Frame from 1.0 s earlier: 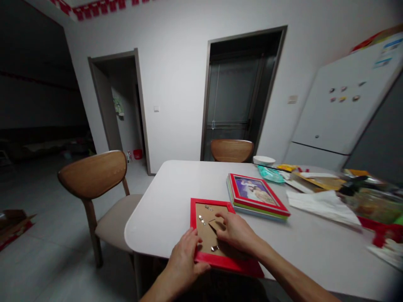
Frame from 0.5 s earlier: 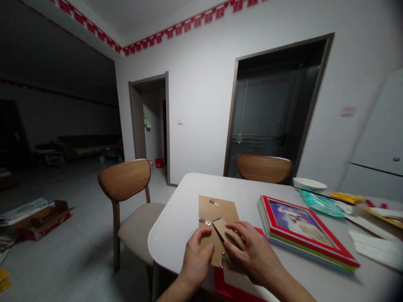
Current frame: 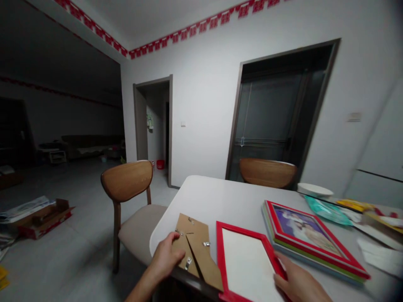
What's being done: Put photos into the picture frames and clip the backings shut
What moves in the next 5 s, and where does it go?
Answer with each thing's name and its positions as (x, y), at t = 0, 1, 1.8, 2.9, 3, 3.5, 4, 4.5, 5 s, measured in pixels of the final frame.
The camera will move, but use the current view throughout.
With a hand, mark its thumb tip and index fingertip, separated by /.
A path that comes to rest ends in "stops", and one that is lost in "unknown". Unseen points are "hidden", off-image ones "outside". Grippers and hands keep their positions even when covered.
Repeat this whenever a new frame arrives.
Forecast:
red picture frame: (251, 264) (265, 272) (269, 279) (269, 279) (269, 279) (263, 274) (253, 270) stops
brown frame backing with stand: (196, 247) (198, 245) (198, 245) (198, 245) (198, 245) (198, 245) (198, 245) (196, 244) (252, 262)
wedding photo with white back: (249, 264) (220, 244) (226, 258) (257, 254) (268, 264) (254, 264) (247, 266) (252, 265) hidden
left hand: (181, 253)/(182, 237) (206, 244)/(200, 224) (212, 284)/(212, 253) (226, 254)/(218, 239) (236, 272)/(224, 245) outside/(248, 289) outside/(232, 275) (176, 272)/(180, 253) (243, 297)/(239, 273)
right hand: (280, 274)/(272, 253) (285, 266)/(275, 249) (253, 262)/(247, 244) (271, 245)/(265, 237) (279, 251)/(271, 243) (266, 251)/(257, 246) (254, 259)/(253, 246) (197, 273)/(195, 251) (277, 296)/(259, 269)

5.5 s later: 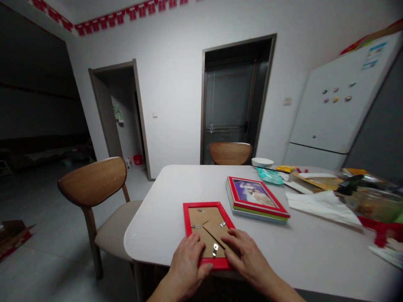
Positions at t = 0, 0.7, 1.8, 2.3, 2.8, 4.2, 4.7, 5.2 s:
red picture frame: (210, 232) (207, 232) (205, 230) (206, 233) (206, 234) (216, 198) (257, 189) (229, 187)
wedding photo with white back: hidden hidden hidden hidden hidden (218, 193) (256, 186) (229, 184)
stack of colorful picture frames: (255, 196) (255, 196) (255, 196) (255, 196) (255, 196) (255, 196) (255, 196) (230, 195)
left hand: (210, 268)/(207, 246) (201, 270)/(199, 243) (200, 269)/(197, 243) (199, 274)/(196, 245) (200, 276)/(197, 245) (219, 202)/(210, 194) (240, 194)/(238, 190) (215, 198)/(213, 193)
right hand: (228, 249)/(221, 240) (221, 228)/(216, 225) (208, 260)/(206, 265) (190, 224)/(190, 230) (191, 226)/(192, 233) (226, 205)/(224, 198) (270, 188)/(268, 185) (242, 192)/(238, 193)

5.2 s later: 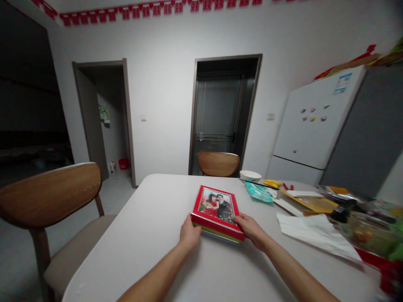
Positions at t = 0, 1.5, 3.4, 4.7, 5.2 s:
red picture frame: (217, 209) (182, 214) outside (196, 290) (194, 287)
brown frame backing with stand: hidden hidden (199, 301) (194, 289) (192, 286)
wedding photo with white back: (217, 206) (183, 212) stops
stack of colorful picture frames: (217, 224) (171, 244) stops
left hand: (200, 223)/(198, 216) (168, 190)/(181, 210) outside outside/(167, 265) outside/(164, 263)
right hand: (232, 216)/(227, 217) (210, 193)/(204, 210) (223, 280)/(216, 246) (214, 274)/(208, 264) outside

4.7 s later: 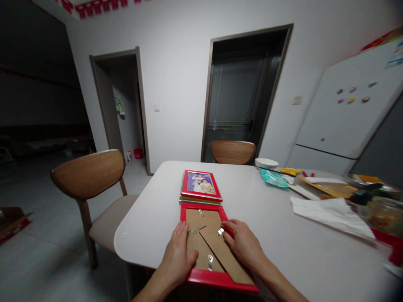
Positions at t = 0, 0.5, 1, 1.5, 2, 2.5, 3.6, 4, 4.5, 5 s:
red picture frame: (211, 242) (209, 239) (209, 239) (210, 243) (210, 242) (210, 243) (215, 245) (216, 245) (227, 241) (224, 240)
brown frame backing with stand: (210, 240) (208, 236) (208, 237) (209, 240) (209, 240) (209, 239) (172, 228) (162, 230) (161, 236) (161, 236)
wedding photo with white back: (203, 178) (203, 178) (203, 178) (203, 178) (203, 178) (203, 178) (203, 178) (215, 242) (224, 237) (199, 216)
left hand: (193, 252)/(187, 223) (190, 249)/(185, 222) (190, 250)/(184, 222) (190, 252)/(184, 222) (190, 251)/(185, 222) (190, 250)/(186, 223) (161, 220)/(164, 223) (151, 222)/(153, 222) (206, 261)/(200, 228) (198, 238)/(197, 212)
right hand: (226, 231)/(221, 226) (208, 262)/(203, 264) (191, 229)/(190, 233) (200, 216)/(199, 219) (203, 216)/(199, 213) (212, 246)/(208, 234) (222, 237)/(220, 235) (236, 235)/(231, 221) (241, 222)/(243, 209) (242, 223)/(241, 210)

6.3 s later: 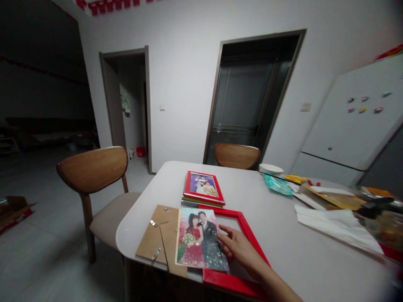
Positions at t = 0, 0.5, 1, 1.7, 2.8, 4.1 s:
brown frame backing with stand: (162, 236) (162, 236) (162, 236) (162, 236) (162, 236) (201, 235)
wedding photo with white back: (200, 239) (201, 237) (208, 227) (216, 221) (232, 240) (232, 228)
right hand: (216, 232)/(213, 225) (212, 234)/(206, 228) (221, 223)/(217, 223) (230, 222)/(224, 215) (241, 228)/(235, 222) (222, 258)/(210, 238)

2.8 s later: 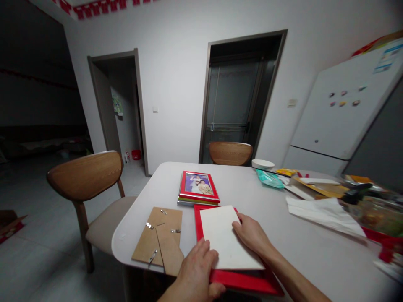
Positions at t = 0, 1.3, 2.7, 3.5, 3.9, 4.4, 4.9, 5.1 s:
red picture frame: (228, 246) (227, 243) (214, 239) (217, 243) stops
brown frame backing with stand: (159, 237) (197, 234) (213, 236) (216, 241) stops
wedding photo with white back: (227, 237) (226, 224) hidden hidden hidden hidden hidden hidden
left hand: (221, 294)/(217, 255) (191, 267)/(189, 241) (206, 286)/(200, 270) (204, 285)/(200, 271) (204, 287)/(200, 273) (205, 288)/(201, 273) stops
right hand: (236, 223)/(230, 218) (217, 254)/(205, 237) (224, 289)/(211, 269) (229, 238)/(229, 246) (232, 240)/(229, 244) (236, 238)/(228, 231) (198, 234)/(195, 236) (198, 234)/(194, 236)

